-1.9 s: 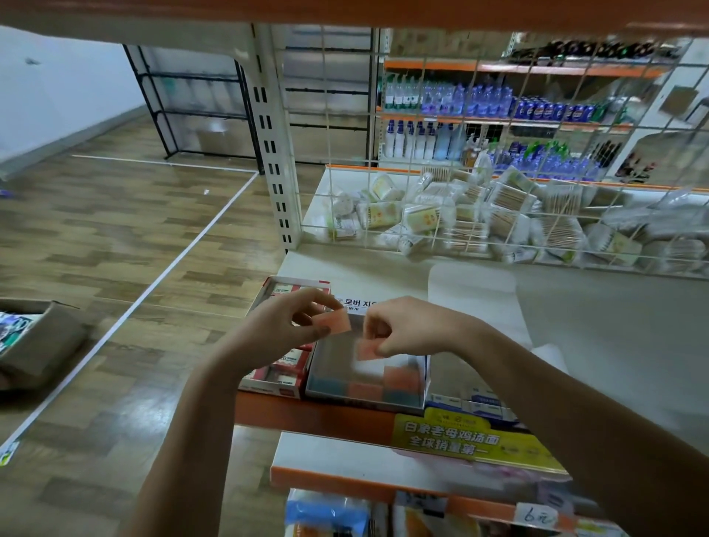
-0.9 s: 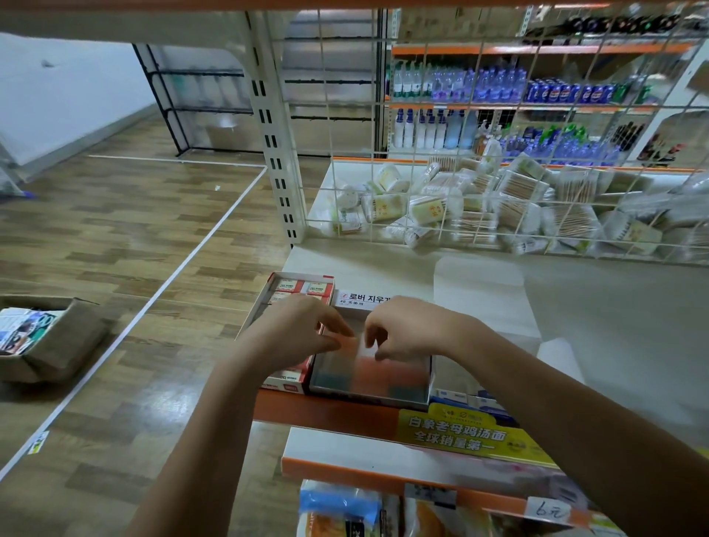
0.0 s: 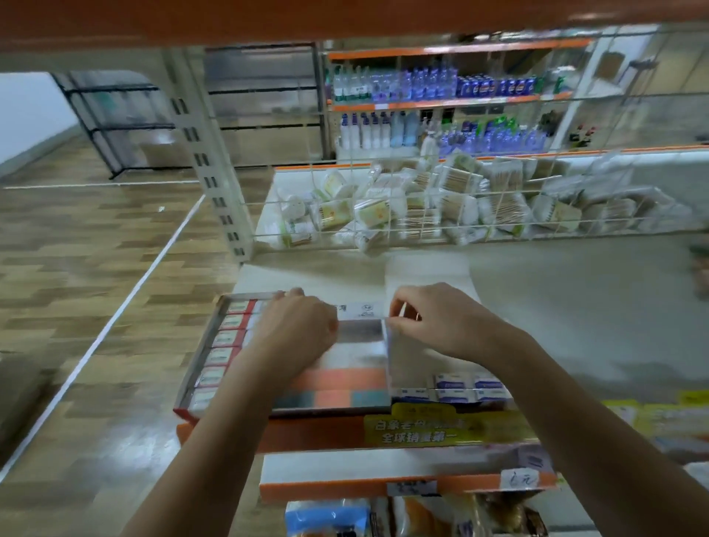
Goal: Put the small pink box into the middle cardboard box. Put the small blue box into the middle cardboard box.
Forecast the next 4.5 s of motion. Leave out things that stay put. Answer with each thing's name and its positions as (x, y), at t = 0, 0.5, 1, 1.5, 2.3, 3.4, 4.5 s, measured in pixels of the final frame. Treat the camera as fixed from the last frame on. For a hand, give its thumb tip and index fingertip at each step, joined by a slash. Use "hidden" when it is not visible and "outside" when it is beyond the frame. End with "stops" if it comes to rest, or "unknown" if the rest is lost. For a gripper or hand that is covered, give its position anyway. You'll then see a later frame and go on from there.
small blue box: hidden hidden hidden hidden outside (335, 340) (265, 308)
small blue box: hidden hidden hidden hidden outside (384, 326) (306, 355)
left hand: (340, 320)/(340, 321) (647, 268)/(630, 267) outside outside outside (339, 355)/(342, 320) (264, 317)/(269, 288)
right hand: (386, 317)/(389, 317) (643, 294)/(643, 280) outside outside outside (385, 355)/(365, 319) (304, 353)/(292, 342)

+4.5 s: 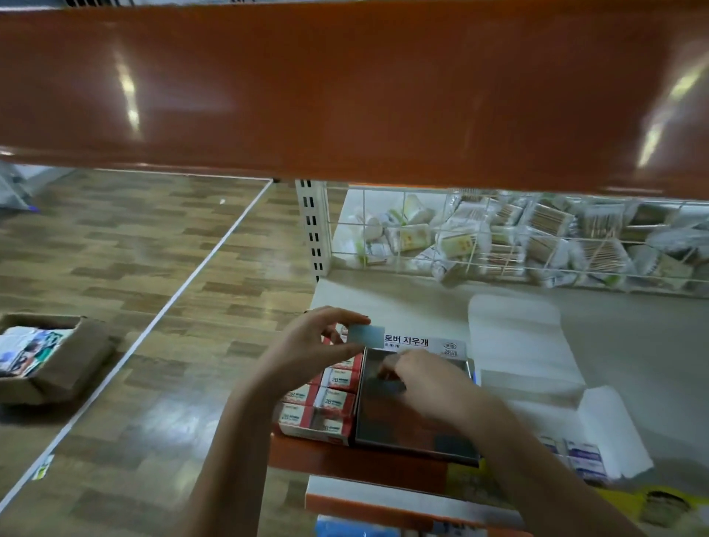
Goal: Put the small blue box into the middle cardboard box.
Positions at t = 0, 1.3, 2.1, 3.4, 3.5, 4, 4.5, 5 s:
small blue box: (366, 335) hidden (393, 390) hidden hidden hidden hidden hidden
small blue box: (390, 383) (422, 397) stops
left hand: (363, 343)/(372, 317) (424, 387)/(421, 368) (477, 359)/(476, 343) outside outside outside outside outside
right hand: (389, 381)/(376, 367) (460, 375)/(477, 370) (505, 372)/(512, 367) outside outside outside outside outside

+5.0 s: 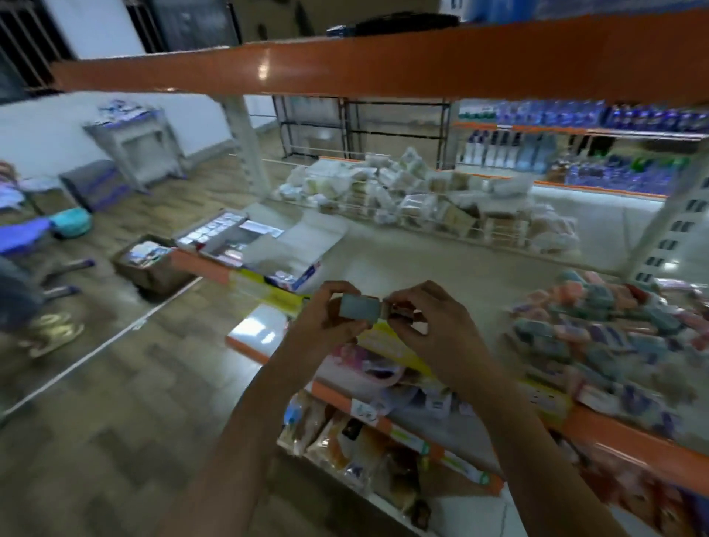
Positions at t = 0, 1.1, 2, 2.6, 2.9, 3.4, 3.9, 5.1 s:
small blue box: (360, 308) (215, 232) (265, 244) (263, 251) (263, 253) hidden hidden hidden
white eraser in dark blue sleeve: (399, 312) (252, 233) (281, 247) (278, 252) (272, 252) (269, 264) hidden hidden
left hand: (373, 327)/(357, 297) (211, 237)/(213, 227) (261, 240)/(273, 240) (265, 243)/(276, 244) (265, 242)/(277, 244) (262, 239)/(262, 246) (271, 225)/(274, 232) (607, 332)/(629, 320)
right hand: (391, 316)/(385, 299) (248, 237)/(240, 231) (277, 247)/(278, 243) (274, 252)/(275, 247) (266, 251)/(267, 246) (268, 260)/(270, 256) (279, 250)/(285, 243) (680, 365)/(686, 345)

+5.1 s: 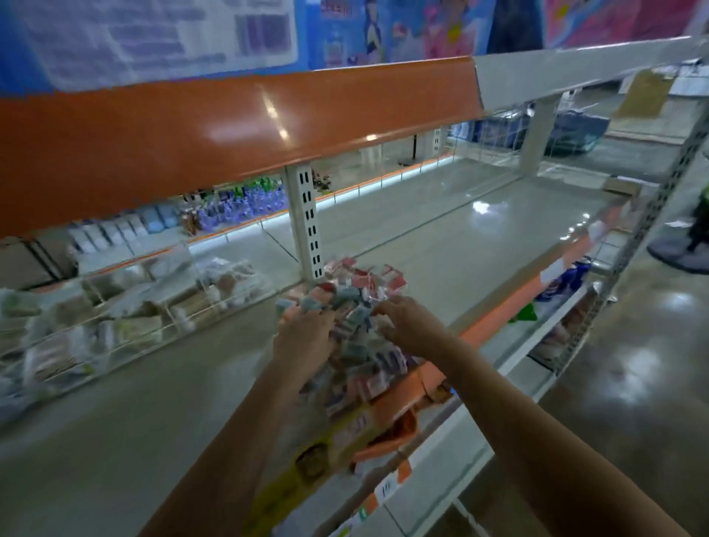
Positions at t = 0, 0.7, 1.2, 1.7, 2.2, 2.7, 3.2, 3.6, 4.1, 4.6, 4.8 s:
small blue box: hidden hidden (336, 338) outside hidden hidden outside outside outside outside outside
white eraser in dark blue sleeve: hidden hidden (323, 353) outside hidden hidden hidden hidden hidden hidden hidden
left hand: (336, 335)/(338, 315) (339, 331)/(333, 321) (314, 363)/(303, 348) outside unknown
right hand: (381, 322)/(372, 307) (364, 318)/(358, 308) (337, 326)/(343, 340) outside unknown

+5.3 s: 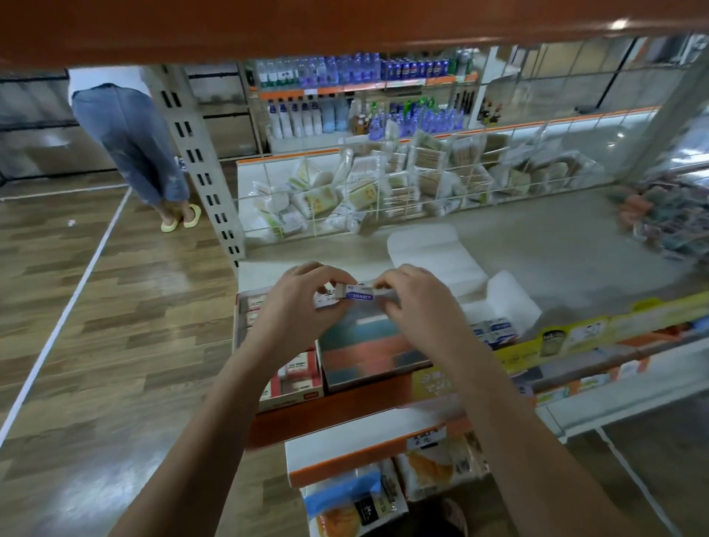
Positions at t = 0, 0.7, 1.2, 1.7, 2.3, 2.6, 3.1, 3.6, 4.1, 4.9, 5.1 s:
white eraser in dark blue sleeve: (356, 292) (492, 306) (494, 321) (491, 326) hidden hidden hidden hidden hidden hidden hidden
small blue box: hidden hidden hidden hidden hidden hidden (679, 234) (707, 231) (630, 266) (362, 339) (299, 333)
white eraser in red sleeve: hidden hidden hidden hidden hidden hidden outside outside (651, 263) (405, 311) (351, 324)
left hand: (351, 296)/(356, 279) (479, 306)/(476, 300) (491, 304)/(482, 305) (522, 247)/(516, 250) (698, 258)/(684, 234) (684, 244)/(668, 226) (678, 230)/(671, 223) (684, 224)/outside (630, 278)/(630, 254) (360, 354)/(362, 316) (303, 348)/(299, 314)
right hand: (375, 290)/(372, 278) (512, 288)/(513, 289) (510, 289)/(511, 292) (535, 272)/(530, 274) outside outside outside outside (657, 263)/(649, 253) (415, 331)/(404, 300) (354, 337)/(350, 310)

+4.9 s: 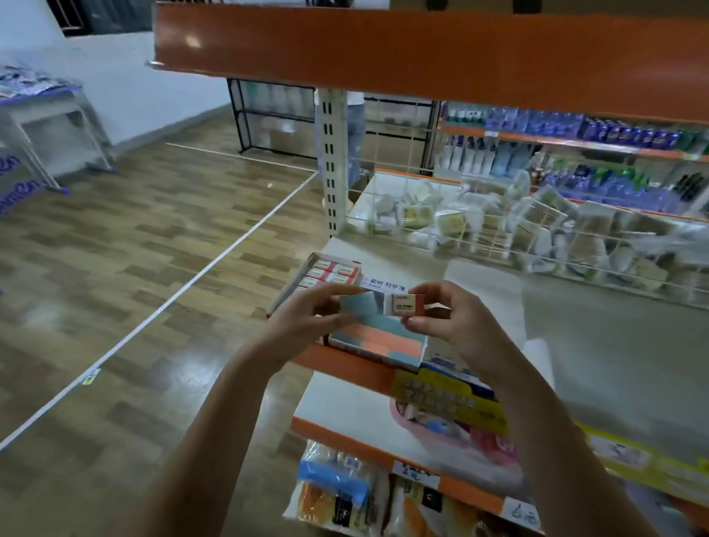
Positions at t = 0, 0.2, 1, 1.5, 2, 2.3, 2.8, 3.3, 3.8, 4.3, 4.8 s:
small blue box: (359, 304) (325, 282) (309, 272) (301, 269) (371, 290) (406, 306) (400, 313) hidden hidden hidden hidden
white eraser in red sleeve: (404, 304) (364, 297) (316, 312) (311, 322) (317, 322) hidden hidden hidden hidden hidden hidden
left hand: (353, 316)/(366, 287) (323, 294)/(330, 268) (304, 282)/(312, 266) (293, 276)/(304, 266) (377, 290)/(389, 276) (415, 304)/(421, 289) (415, 315)/(413, 307) (410, 308)/(419, 304) (408, 311)/(419, 307) (411, 310)/(417, 311) (558, 334)/(564, 320)
right hand: (403, 323)/(407, 295) (361, 307)/(367, 285) (305, 310)/(307, 302) (307, 312)/(311, 310) (431, 302)/(442, 296) (435, 307)/(444, 310) (434, 306)/(442, 307) (436, 306)/(442, 306) (438, 307)/(442, 307) (430, 307)/(435, 308) (565, 353)/(584, 337)

